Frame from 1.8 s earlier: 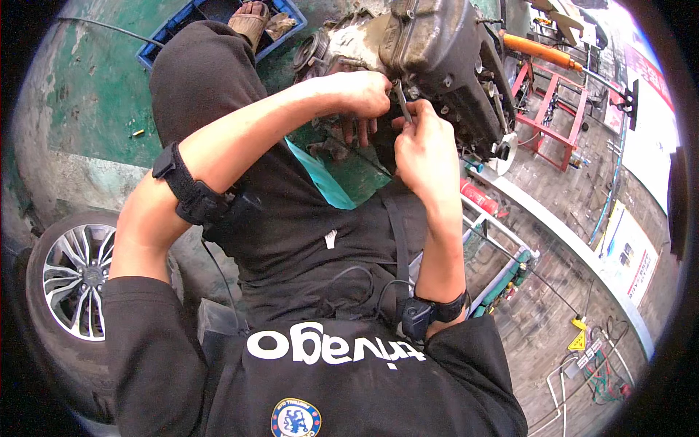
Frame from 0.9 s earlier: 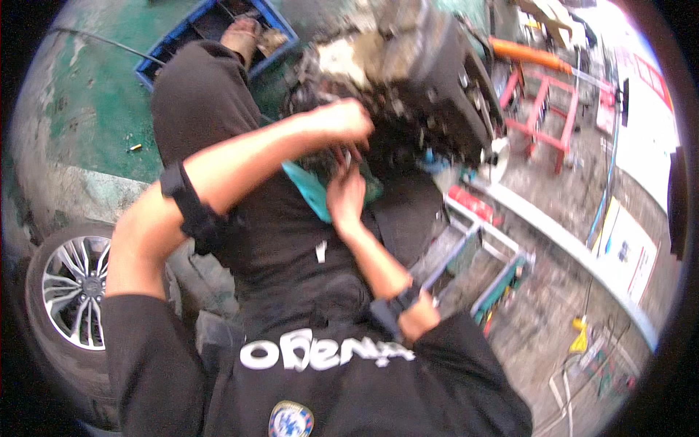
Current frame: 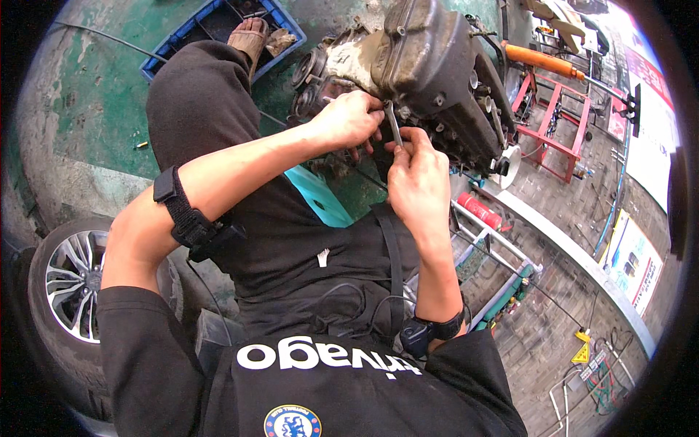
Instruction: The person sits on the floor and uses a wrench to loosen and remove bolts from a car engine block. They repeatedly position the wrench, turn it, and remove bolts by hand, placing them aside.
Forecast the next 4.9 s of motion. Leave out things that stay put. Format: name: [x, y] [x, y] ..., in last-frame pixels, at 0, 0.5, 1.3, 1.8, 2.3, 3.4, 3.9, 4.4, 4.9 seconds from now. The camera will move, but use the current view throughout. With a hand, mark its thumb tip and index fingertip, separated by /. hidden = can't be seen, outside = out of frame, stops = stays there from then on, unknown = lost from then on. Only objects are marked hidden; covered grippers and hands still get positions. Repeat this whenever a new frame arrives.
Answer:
silver combination wrench: [398, 139] [391, 135] [397, 141] [397, 145] [385, 146] [391, 144] [387, 147] [390, 157] [391, 138]
left hand: [386, 115]/[381, 122] [381, 117]/[376, 110] [381, 110]/[389, 117] [385, 113]/[389, 127] [383, 112]/[386, 128] [390, 112]/[392, 125] [388, 109]/[392, 121] [390, 113]/[391, 126] [389, 113]/[397, 126]
right hand: [405, 152]/[403, 136] [396, 140]/[396, 126] [399, 133]/[392, 124] [400, 145]/[388, 130] [387, 141]/[380, 129] [395, 138]/[387, 126] [390, 139]/[387, 127] [394, 152]/[390, 138] [386, 171]/[392, 143]

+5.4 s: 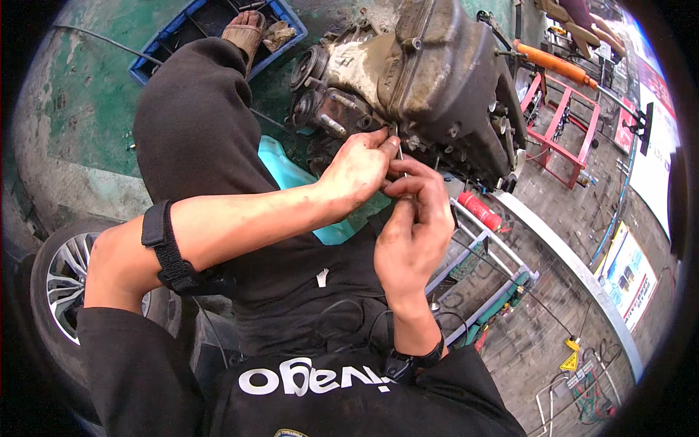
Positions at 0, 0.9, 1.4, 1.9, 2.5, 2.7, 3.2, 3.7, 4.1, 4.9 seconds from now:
silver combination wrench: [403, 169] [407, 184] [405, 182] stops
left hand: [400, 137]/[400, 141] [401, 136]/[404, 158] [399, 137]/[398, 160] [400, 137]/[404, 158] [399, 140]/[404, 159] [398, 141]/[402, 161] [396, 141]/[399, 162] [409, 156]/[402, 168] [406, 152]/[406, 172] [378, 165]/[377, 163]
right hand: [409, 197]/[400, 191] [410, 201]/[410, 174] [413, 172]/[400, 176] [408, 170]/[398, 176] [408, 164]/[398, 184] [408, 162]/[397, 184] [404, 164]/[393, 183] [381, 201]/[377, 194] [380, 190]/[375, 181] [356, 192]/[349, 186]

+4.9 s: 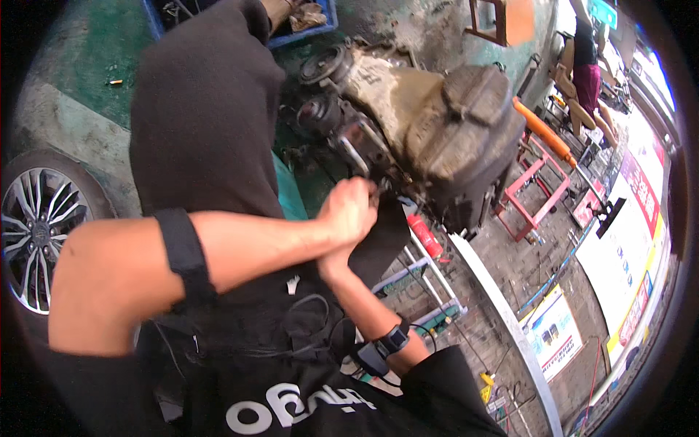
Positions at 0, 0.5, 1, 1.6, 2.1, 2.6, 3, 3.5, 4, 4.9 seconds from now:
silver combination wrench: [393, 225] [392, 224] [414, 240] [409, 233] [392, 241] [389, 232] [390, 217] [398, 236] [395, 230] [392, 215]
left hand: [378, 200]/[375, 196] [406, 200]/[397, 215] [413, 195]/[408, 217] [409, 190]/[401, 214] [404, 191]/[396, 208] [404, 188]/[397, 207] [399, 191]/[393, 202] [412, 192]/[402, 215] [406, 193]/[399, 209] [397, 193]/[395, 206]
right hand: [339, 210]/[333, 202] [387, 239]/[374, 233] [420, 253]/[400, 231] [408, 240]/[395, 239] [391, 233]/[384, 250] [382, 222]/[376, 232] [354, 216]/[362, 208] [400, 247]/[384, 240] [403, 222]/[391, 224] [362, 219]/[373, 211]

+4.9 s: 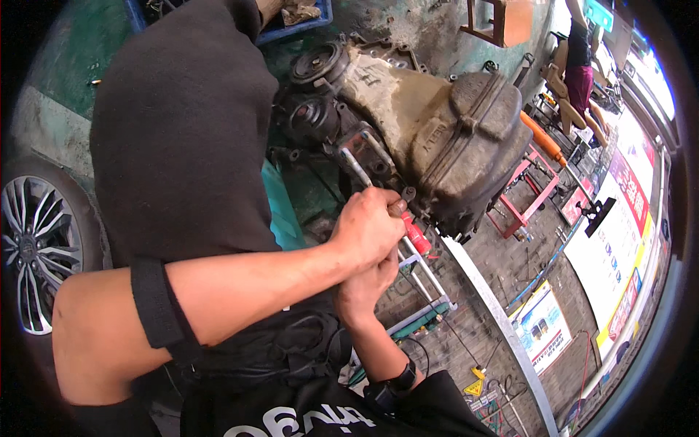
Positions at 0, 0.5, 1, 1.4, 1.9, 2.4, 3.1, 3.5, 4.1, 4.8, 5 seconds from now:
silver combination wrench: [392, 227] [385, 237] [377, 247] [374, 200] [363, 175] [372, 161] hidden hidden [355, 151] [360, 167] [361, 171]
left hand: [398, 205]/[395, 217] [385, 212]/[378, 197] [360, 260]/[361, 244] [373, 222]/[373, 182] [361, 199]/[369, 163] [371, 183]/[391, 147] [368, 161]/[393, 132] [368, 167]/[382, 138] [371, 166]/[387, 126] [387, 179]/[388, 136] [388, 181]/[391, 139]
right hand: [362, 233]/[372, 223] [369, 241]/[373, 230] [404, 252]/[398, 237] [370, 266]/[367, 253] [346, 263]/[346, 252] [344, 262]/[343, 251] [340, 258]/[339, 247] [342, 260]/[335, 251] [344, 217]/[330, 214] [345, 168]/[354, 143] [346, 169]/[352, 146]

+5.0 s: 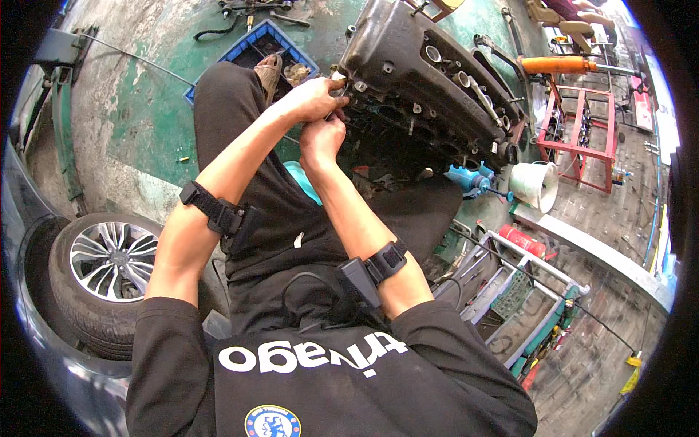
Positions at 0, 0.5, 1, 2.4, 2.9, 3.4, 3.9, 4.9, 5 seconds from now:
silver combination wrench: [332, 109] [340, 103] hidden hidden [345, 124] [333, 110] [326, 120] [340, 98] [340, 98]
left hand: [348, 101]/[341, 83] [349, 101]/[344, 86] [348, 101]/[343, 87] [347, 106]/[346, 105] [354, 103]/[350, 110] [348, 99]/[345, 93] [344, 94]/[340, 95] [337, 98]/[335, 101] [337, 96]/[336, 100]
right hand: [315, 108]/[319, 98] [316, 114]/[318, 113] [313, 118]/[319, 114] [325, 116]/[341, 109] [341, 118]/[332, 115] [318, 106]/[316, 109] [350, 102]/[339, 118] [343, 95]/[346, 109] [343, 93]/[346, 103]

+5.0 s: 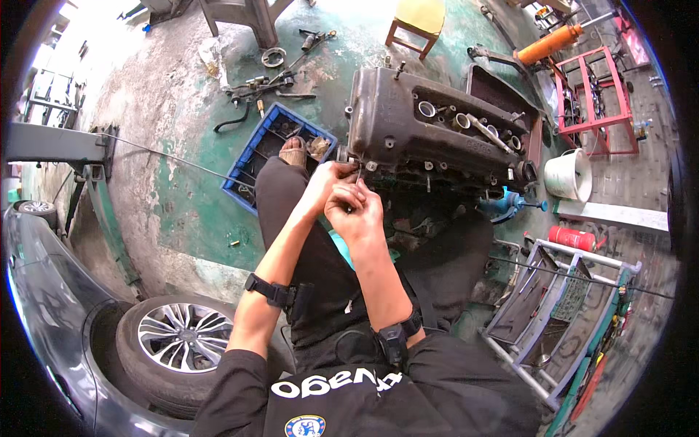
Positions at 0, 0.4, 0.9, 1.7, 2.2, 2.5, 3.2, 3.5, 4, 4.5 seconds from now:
silver combination wrench: [357, 181] hidden hidden hidden hidden [342, 179] [342, 189] [343, 188] [344, 193] [347, 196]
left hand: [354, 178]/[355, 182] [345, 172]/[347, 177] [357, 164]/[355, 175] [343, 155]/[333, 172] [342, 177]/[340, 182] [336, 175]/[339, 172] [344, 183]/[346, 164] stops
right hand: [357, 177]/[362, 187] [347, 172]/[351, 173] [353, 168]/[356, 175] [345, 171]/[345, 182] [344, 167]/[333, 180] [344, 183]/[334, 198] [342, 193]/[334, 195] [342, 194]/[332, 192] [348, 192]/[337, 195] [354, 192]/[350, 215]

